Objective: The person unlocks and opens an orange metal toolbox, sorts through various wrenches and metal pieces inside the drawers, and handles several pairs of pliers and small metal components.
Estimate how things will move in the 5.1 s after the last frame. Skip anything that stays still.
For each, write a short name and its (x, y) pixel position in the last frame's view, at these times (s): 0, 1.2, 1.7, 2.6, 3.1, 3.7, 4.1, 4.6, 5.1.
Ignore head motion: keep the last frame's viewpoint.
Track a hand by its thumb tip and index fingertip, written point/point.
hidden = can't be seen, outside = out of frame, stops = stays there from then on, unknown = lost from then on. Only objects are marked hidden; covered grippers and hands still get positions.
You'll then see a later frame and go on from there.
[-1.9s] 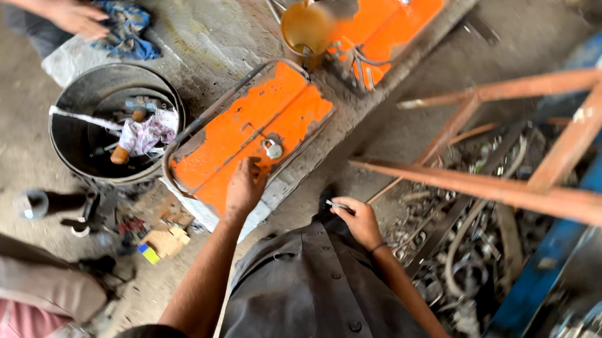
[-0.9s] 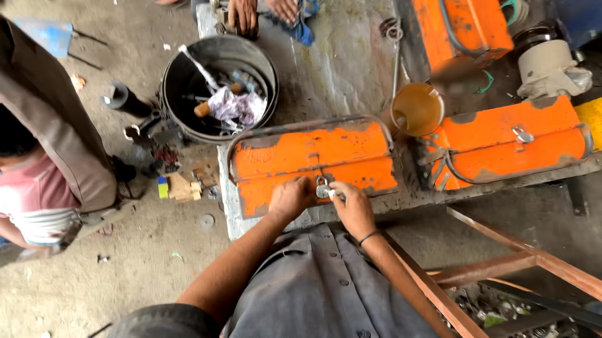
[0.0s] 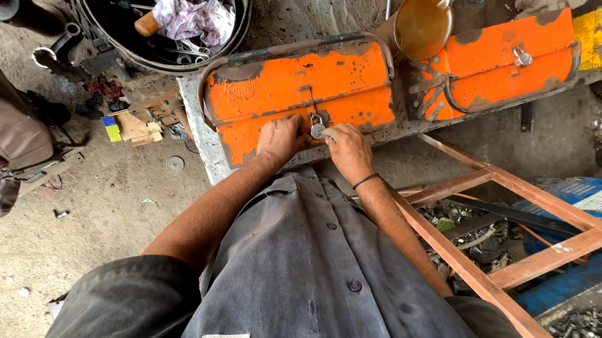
silver padlock: (318, 129) (317, 130) (337, 122) (356, 118) (347, 122) (263, 129) (169, 80) (207, 51) hidden
small padlock key: (327, 138) (326, 138) (331, 135) (342, 128) (337, 136) hidden hidden hidden hidden
left hand: (308, 139)/(297, 128) (309, 134)/(298, 133) (317, 117)/(310, 124) (315, 129)/(310, 124) (281, 113)/(280, 124) (269, 123)/(277, 123) (198, 82)/(187, 92) (223, 71)/(211, 62) (248, 149)/(242, 128)
right hand: (327, 140)/(326, 134) (326, 132)/(330, 145) (323, 132)/(316, 139) (346, 130)/(337, 132) (338, 138)/(333, 141) (283, 142)/(285, 137) (288, 127)/(290, 124) (312, 139)/(312, 136) (334, 123)/(331, 121)

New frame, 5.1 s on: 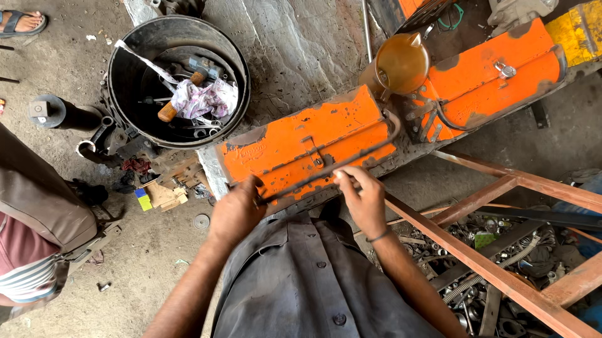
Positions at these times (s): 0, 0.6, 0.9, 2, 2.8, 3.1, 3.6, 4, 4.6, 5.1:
orange metal cantilever toolbox: (306, 148) (306, 143) (311, 145) (306, 137) (298, 124) (297, 127) (297, 122) (296, 130) stops
silver padlock: hidden hidden hidden hidden hidden hidden (226, 143) (222, 130) stops
left hand: (262, 204)/(255, 186) (263, 210)/(264, 201) (265, 209)/(267, 199) (267, 212)/(265, 200) (261, 200)/(261, 193) (245, 154)/(239, 146) (243, 145)/(233, 139) (236, 134)/(225, 128) (236, 132)/(227, 127) (231, 133)/(224, 126)
right hand: (339, 174)/(336, 171) (316, 169)/(327, 159) (313, 161)/(323, 165) (303, 80)/(298, 99) (380, 159)/(370, 162) (334, 156)/(335, 155) (292, 160)/(301, 141) (316, 202)/(315, 187) (345, 163)/(349, 162) (334, 194)/(335, 175)

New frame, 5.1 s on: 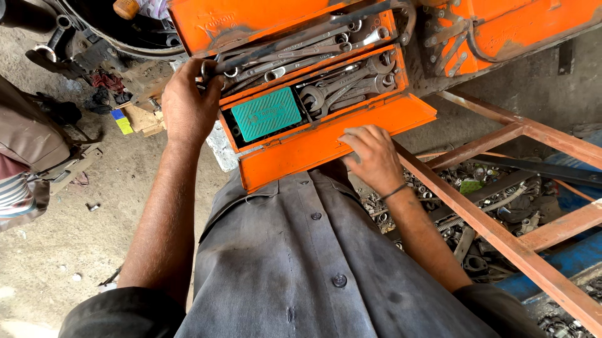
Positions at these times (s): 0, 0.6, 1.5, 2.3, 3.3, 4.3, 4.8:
orange metal cantilever toolbox: (306, 80) (301, 64) (289, 83) (303, 101) (313, 115) (291, 97) (270, 93)
silver padlock: (204, 73) hidden hidden (226, 202) (409, 149) (400, 91) (396, 69)
left hand: (220, 79)/(212, 69) (268, 157)/(265, 146) (245, 186)/(237, 184) (236, 185)/(226, 181) (288, 180)/(289, 187) (264, 145)/(269, 169) (260, 152)/(267, 173)
right hand: (339, 161)/(341, 139) (330, 137)/(336, 127) (363, 148)/(357, 142) (361, 154)/(367, 138) (412, 130)/(400, 133) (396, 95)/(398, 85) (351, 98)/(351, 100)

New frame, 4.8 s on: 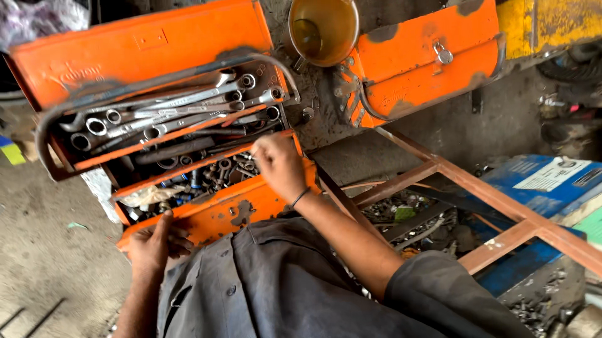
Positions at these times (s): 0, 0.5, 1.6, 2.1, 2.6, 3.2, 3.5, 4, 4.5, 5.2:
orange metal cantilever toolbox: (179, 136) (210, 120) (190, 109) (181, 94) (191, 97) (182, 104) (187, 103) (192, 112) stops
bent-nose pliers with orange-red handles: hidden hidden hidden hidden hidden hidden hidden hidden (233, 96) (180, 113)
left hand: (168, 213)/(181, 233) (142, 99)/(142, 105) outside unknown

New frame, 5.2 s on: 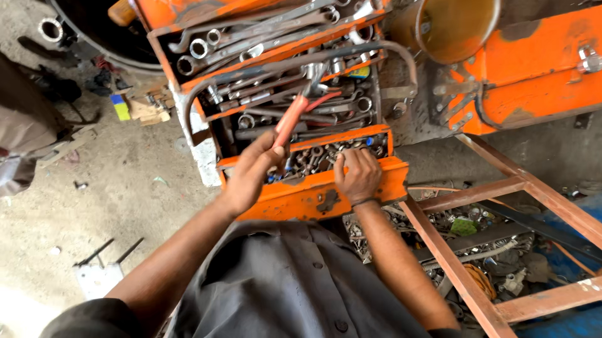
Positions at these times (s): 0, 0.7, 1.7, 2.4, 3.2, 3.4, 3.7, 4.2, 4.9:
bent-nose pliers with orange-red handles: (293, 113) (145, 100) (219, 177) (218, 192) (224, 187) (226, 187) (227, 188) (230, 189) (235, 187)
straight circlip pliers with red handles: (318, 101) (318, 101) (318, 101) (318, 130) (342, 126) (361, 139) (333, 150) (313, 158) (273, 174)
left hand: (280, 154)/(290, 153) (203, 148)/(205, 135) (202, 219)/(218, 166) (231, 222)/(239, 217) (240, 217)/(244, 209) (240, 216)/(244, 208) (241, 218)/(246, 211) (244, 220)/(248, 211) (245, 217)/(245, 205)
right hand: (343, 151)/(344, 154) (342, 151)/(344, 157) (328, 124)/(333, 131) (320, 137)/(326, 134) (352, 133)/(348, 136) (378, 141)/(335, 146) (334, 168)/(309, 159) (314, 183)/(296, 166) (259, 203)/(260, 202)

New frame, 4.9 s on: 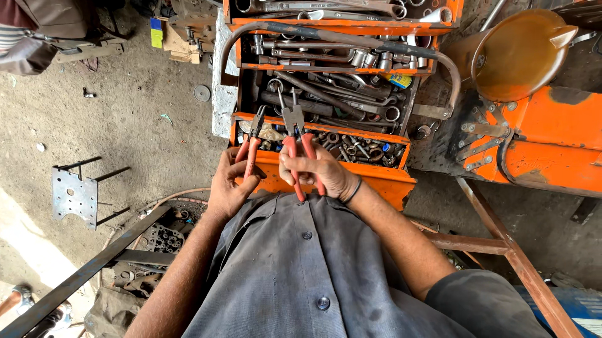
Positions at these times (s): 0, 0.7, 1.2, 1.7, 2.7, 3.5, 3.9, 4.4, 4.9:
bent-nose pliers with orange-red handles: (252, 146) (251, 145) (252, 143) (250, 146) (245, 143) (244, 141) (244, 141) (228, 121) (204, 91)
straight circlip pliers with red handles: (299, 141) (323, 127) (323, 130) (324, 130) (316, 121) (322, 121) (323, 123) (353, 139) (369, 141)
left hand: (257, 178)/(258, 166) (256, 179)/(258, 167) (257, 178)/(258, 166) (255, 179)/(256, 166) (252, 177)/(251, 163) (252, 176)/(250, 161) (248, 173)/(251, 161) (231, 159)/(238, 136) (223, 127)/(227, 113)
right hand: (290, 164)/(286, 164) (314, 139)/(313, 145) (309, 140)/(317, 153) (309, 139)/(313, 147) (309, 136)/(306, 139) (310, 126)/(314, 130) (316, 126)/(311, 131) (342, 145)/(333, 144) (360, 141)/(351, 143)

